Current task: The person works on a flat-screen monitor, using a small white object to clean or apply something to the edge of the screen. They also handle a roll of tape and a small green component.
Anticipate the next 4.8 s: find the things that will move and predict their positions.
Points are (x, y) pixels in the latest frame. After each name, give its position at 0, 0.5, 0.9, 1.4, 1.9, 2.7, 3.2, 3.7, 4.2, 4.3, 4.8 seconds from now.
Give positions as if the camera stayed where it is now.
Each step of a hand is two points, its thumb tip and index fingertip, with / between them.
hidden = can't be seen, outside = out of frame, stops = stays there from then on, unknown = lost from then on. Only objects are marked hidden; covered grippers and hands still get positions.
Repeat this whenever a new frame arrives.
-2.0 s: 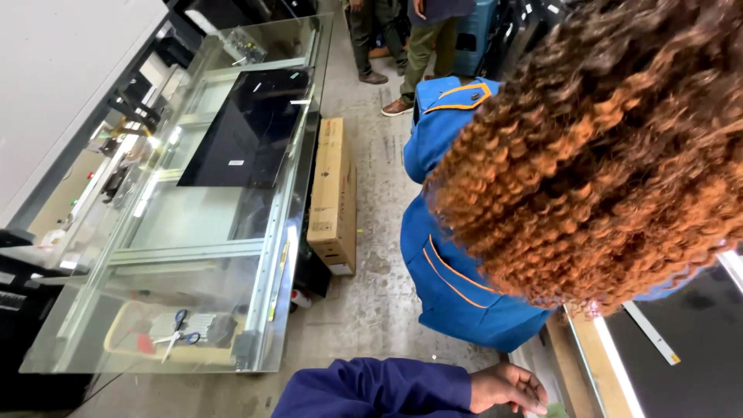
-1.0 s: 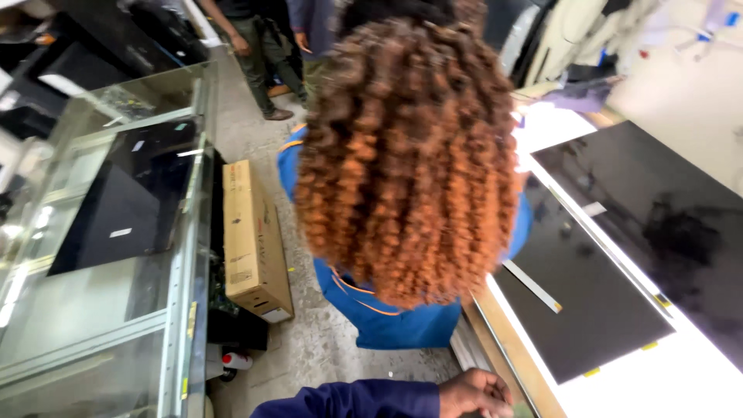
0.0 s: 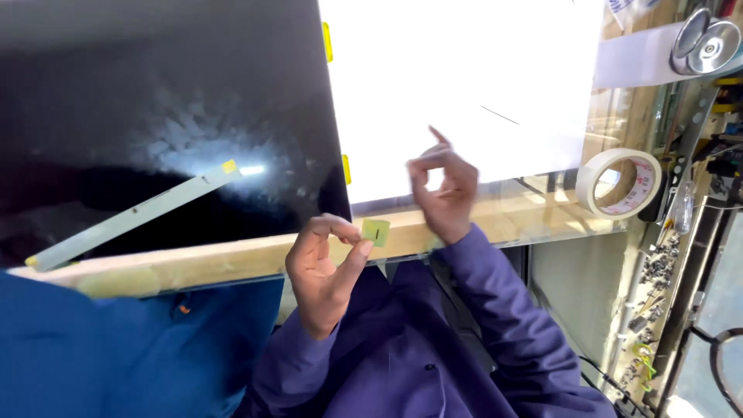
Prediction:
small yellow-green film chip: (375, 232) (386, 237) (370, 227) (372, 206) (441, 158) (433, 157) (428, 153) (433, 161) stops
small white cotton wad: hidden (383, 158) (374, 182) (419, 225) (469, 172) (447, 173) (460, 178) (460, 182) (440, 182) stops
left hand: (373, 241)/(356, 231) (380, 244)/(365, 234) (367, 235)/(348, 226) (368, 215)/(354, 211) (434, 165)/(431, 156) (433, 164)/(425, 158) (428, 170)/(431, 174) (416, 172)/(423, 170) (419, 173)/(414, 176) (417, 175)/(418, 176) (417, 174)/(420, 173)
right hand: (408, 162)/(409, 167) (384, 157)/(384, 167) (372, 182)/(381, 192) (422, 225)/(423, 228) (473, 171)/(475, 176) (450, 172)/(454, 179) (464, 176)/(470, 182) (461, 180)/(467, 184) (439, 179)/(447, 189) stops

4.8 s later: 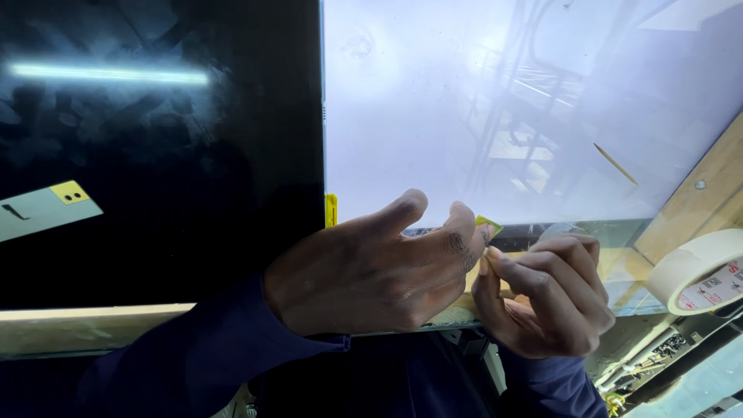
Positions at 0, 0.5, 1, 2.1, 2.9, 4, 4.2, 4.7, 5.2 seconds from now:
small yellow-green film chip: (489, 228) (490, 227) (492, 229) (489, 231) (488, 232) (479, 254) stops
small white cotton wad: (486, 251) (489, 253) (488, 250) (485, 261) (475, 262) outside outside outside outside
left hand: (459, 250)/(459, 240) (459, 247)/(470, 237) (464, 250)/(458, 238) (468, 254)/(456, 240) (468, 259)/(437, 257) (440, 267)/(463, 275) (439, 265)/(463, 273) (444, 269)/(461, 275) (461, 257)/(459, 270)
right hand: (490, 249)/(492, 262) (495, 250)/(497, 263) (494, 248)/(495, 263) (498, 261)/(492, 277) (476, 260)/(479, 271) outside outside outside outside

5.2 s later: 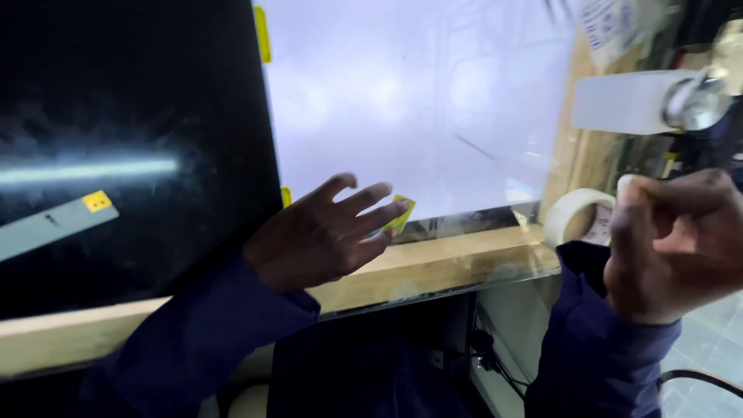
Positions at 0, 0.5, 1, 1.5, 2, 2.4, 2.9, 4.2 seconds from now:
small yellow-green film chip: (399, 214) (401, 203) (401, 203) (397, 201) (399, 199) (399, 198) (403, 200) (406, 201)
small white cotton wad: (625, 182) (402, 235) (410, 234) (417, 232) (424, 231) (418, 232) (414, 229) hidden
left hand: (384, 219)/(386, 231) (387, 226)/(365, 245) (386, 221)/(364, 234) (388, 220)/(357, 239) (387, 223)/(369, 226) (387, 221)/(375, 219) (388, 213)/(383, 213) (384, 210)/(381, 215)
right hand: (646, 183)/(632, 211) (404, 236)/(411, 244) (410, 236)/(410, 243) (407, 234)/(408, 246) (429, 231)/(434, 245) (424, 233)/(428, 241) (419, 228)/(426, 237) (407, 204)/(409, 214)

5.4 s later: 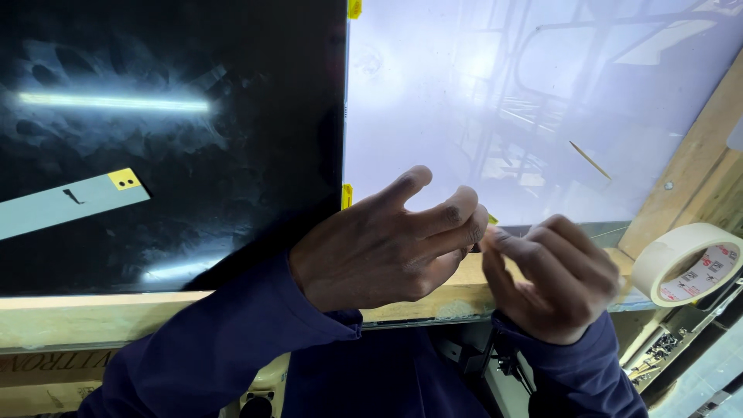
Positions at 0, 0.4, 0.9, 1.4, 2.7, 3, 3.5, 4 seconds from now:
small yellow-green film chip: (491, 219) (494, 219) (491, 220) (486, 223) (489, 228) (486, 235) (489, 233) (511, 243)
small white cotton wad: hidden hidden (493, 222) (477, 235) (466, 241) (471, 253) (466, 245) (561, 326)
left hand: (456, 229)/(470, 223) (457, 224)/(463, 226) (467, 241)/(476, 218) (458, 239)/(435, 250) (467, 217)/(463, 212) (471, 218)/(470, 213) (473, 219)/(470, 213) (465, 221)/(482, 220)
right hand: (488, 228)/(491, 248) (486, 225)/(496, 245) (493, 221)/(507, 246) (476, 231)/(487, 246) (468, 239)/(473, 250) (479, 248)/(479, 260) (470, 246)/(475, 253) (566, 323)/(557, 328)

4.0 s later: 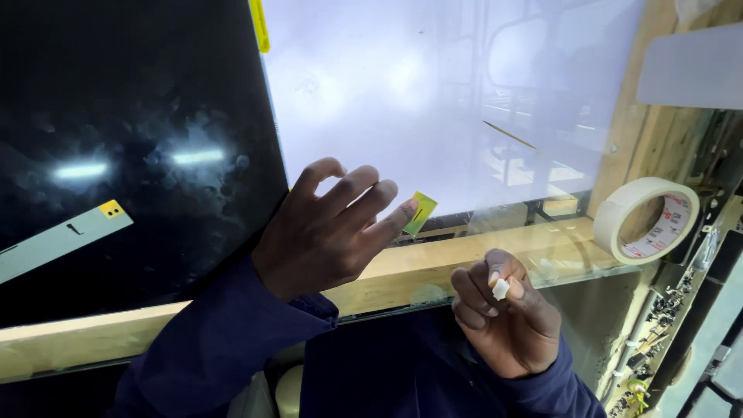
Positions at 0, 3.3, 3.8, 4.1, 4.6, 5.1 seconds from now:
small yellow-green film chip: (419, 214) (449, 300) stops
small white cotton wad: (500, 288) outside outside outside outside outside
right hand: (504, 285)/(498, 291) outside outside outside outside outside

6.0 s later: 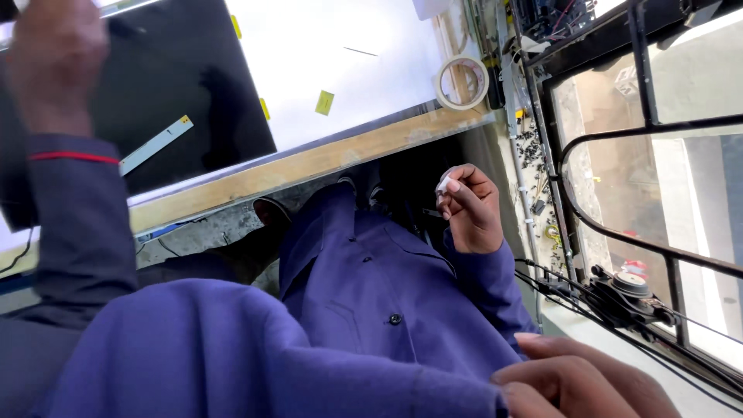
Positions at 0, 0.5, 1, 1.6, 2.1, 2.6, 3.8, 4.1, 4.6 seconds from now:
small white cotton wad: (443, 185) (438, 181) (439, 180) (439, 177) (430, 180) (423, 181) (351, 214) (301, 232) (231, 242)
left hand: (59, 26)/(64, 22) (403, 18)/(401, 33) (412, 1)/outside (100, 56)/outside (162, 126)/(144, 110) (389, 229)/(351, 274) (339, 225)/(336, 214) (278, 238)/(280, 231) (213, 259)/(195, 251)
right hand: (448, 182)/(449, 186) (444, 180)/(445, 182) (446, 176)/(447, 179) (446, 174)/(448, 175) (434, 177)/(437, 176) (429, 182)/(428, 182) (360, 212)/(360, 207) (317, 219)/(311, 210) (255, 230)/(256, 229)

